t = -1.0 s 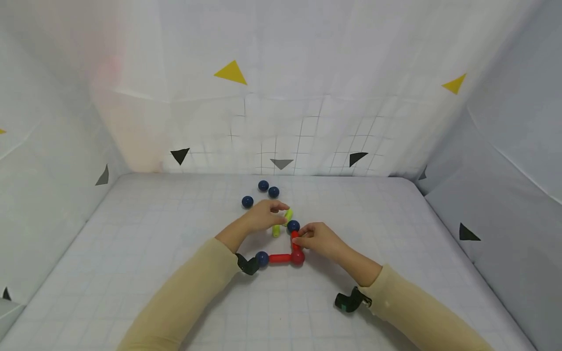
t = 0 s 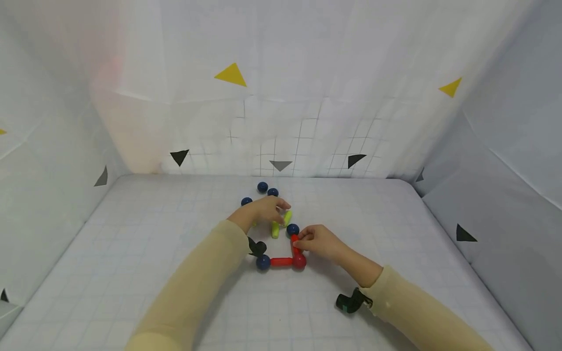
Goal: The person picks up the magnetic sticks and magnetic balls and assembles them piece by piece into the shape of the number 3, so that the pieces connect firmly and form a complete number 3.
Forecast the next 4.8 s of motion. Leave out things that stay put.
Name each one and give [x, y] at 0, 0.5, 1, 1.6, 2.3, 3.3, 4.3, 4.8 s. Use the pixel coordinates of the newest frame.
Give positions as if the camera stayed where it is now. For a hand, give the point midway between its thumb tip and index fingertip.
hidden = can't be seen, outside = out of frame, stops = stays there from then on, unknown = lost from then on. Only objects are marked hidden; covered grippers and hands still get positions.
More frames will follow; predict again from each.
yellow-green magnetic stick: [288, 217] [287, 219] [284, 212] [286, 202] [286, 212] [287, 217] stops
left hand: [293, 216] [294, 220] [292, 213] [293, 202] [295, 208] [294, 212] [291, 209] [277, 200]

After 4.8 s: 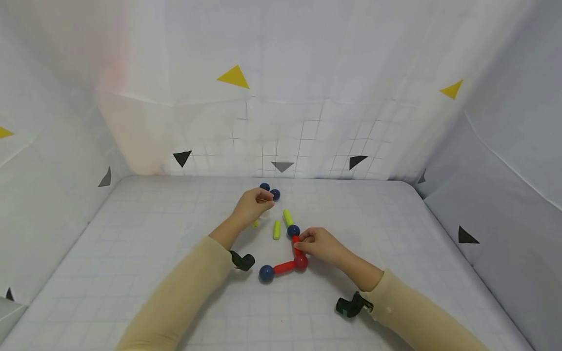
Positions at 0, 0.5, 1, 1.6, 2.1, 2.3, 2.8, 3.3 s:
dark blue magnetic ball: [248, 204] [248, 204] [248, 204] [247, 202] [252, 202] [256, 200] [268, 201] [275, 202]
left hand: [279, 201] [258, 198] [259, 202] [257, 200] [261, 200] [264, 198] [276, 199] [283, 200]
right hand: [303, 245] [302, 244] [302, 245] [303, 245] [304, 246] [304, 246] [305, 243] [302, 231]

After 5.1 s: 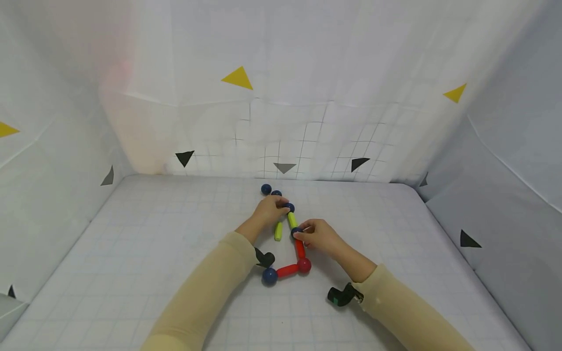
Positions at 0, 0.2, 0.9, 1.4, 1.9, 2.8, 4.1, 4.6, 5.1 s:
yellow-green magnetic stick: hidden hidden hidden [257, 222] [257, 219] [255, 218] [256, 218] [263, 215] [267, 213]
left hand: [295, 206] [294, 206] [278, 207] [266, 209] [265, 213] [262, 218] [262, 219] [268, 216] [273, 214]
right hand: [302, 234] [302, 234] [302, 233] [303, 233] [303, 233] [306, 231] [307, 232] [309, 216] [302, 205]

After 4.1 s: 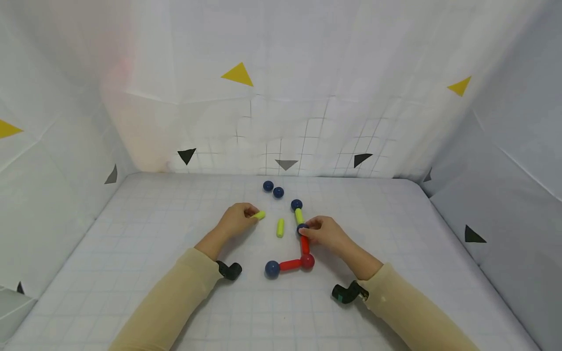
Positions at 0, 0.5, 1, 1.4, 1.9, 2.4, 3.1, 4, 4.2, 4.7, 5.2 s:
yellow-green magnetic stick: [258, 215] [265, 212] [269, 210] [272, 208] [278, 205] [282, 206] stops
left hand: [264, 216] [270, 213] [275, 211] [278, 208] [284, 205] [288, 205] [288, 206] [282, 198] [274, 191] [274, 184] [276, 185]
right hand: [309, 229] [311, 213] [304, 202] stops

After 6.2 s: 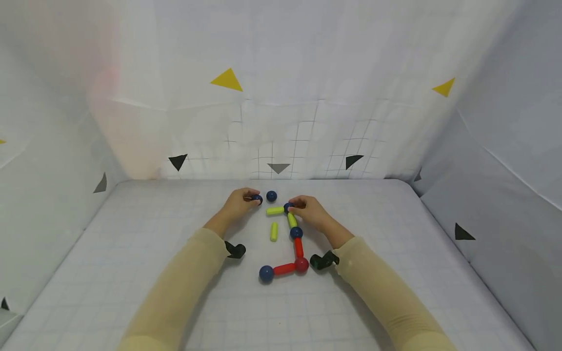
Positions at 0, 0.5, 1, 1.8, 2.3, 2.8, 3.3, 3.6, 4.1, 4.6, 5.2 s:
dark blue magnetic ball: [257, 200] [259, 208] stops
left hand: [266, 197] [267, 207] [268, 210] [269, 210] [268, 209] [268, 209] [266, 207] [263, 204] [275, 221] [283, 228] [277, 232]
right hand: [294, 206] [294, 206] [294, 206] [294, 206] [300, 211] [302, 225] [301, 232] stops

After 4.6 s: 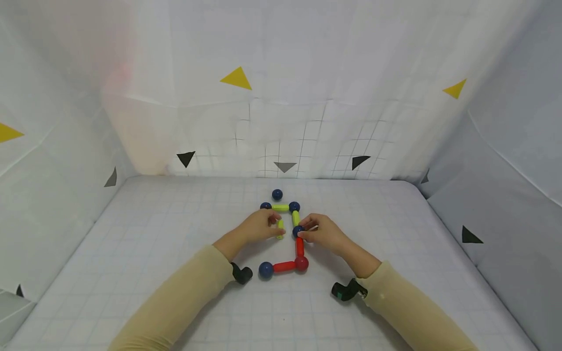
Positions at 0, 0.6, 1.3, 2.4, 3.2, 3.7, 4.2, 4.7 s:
left hand: [289, 227] [282, 230] [277, 235] [287, 232] [289, 233] [288, 232] [285, 206] [281, 192]

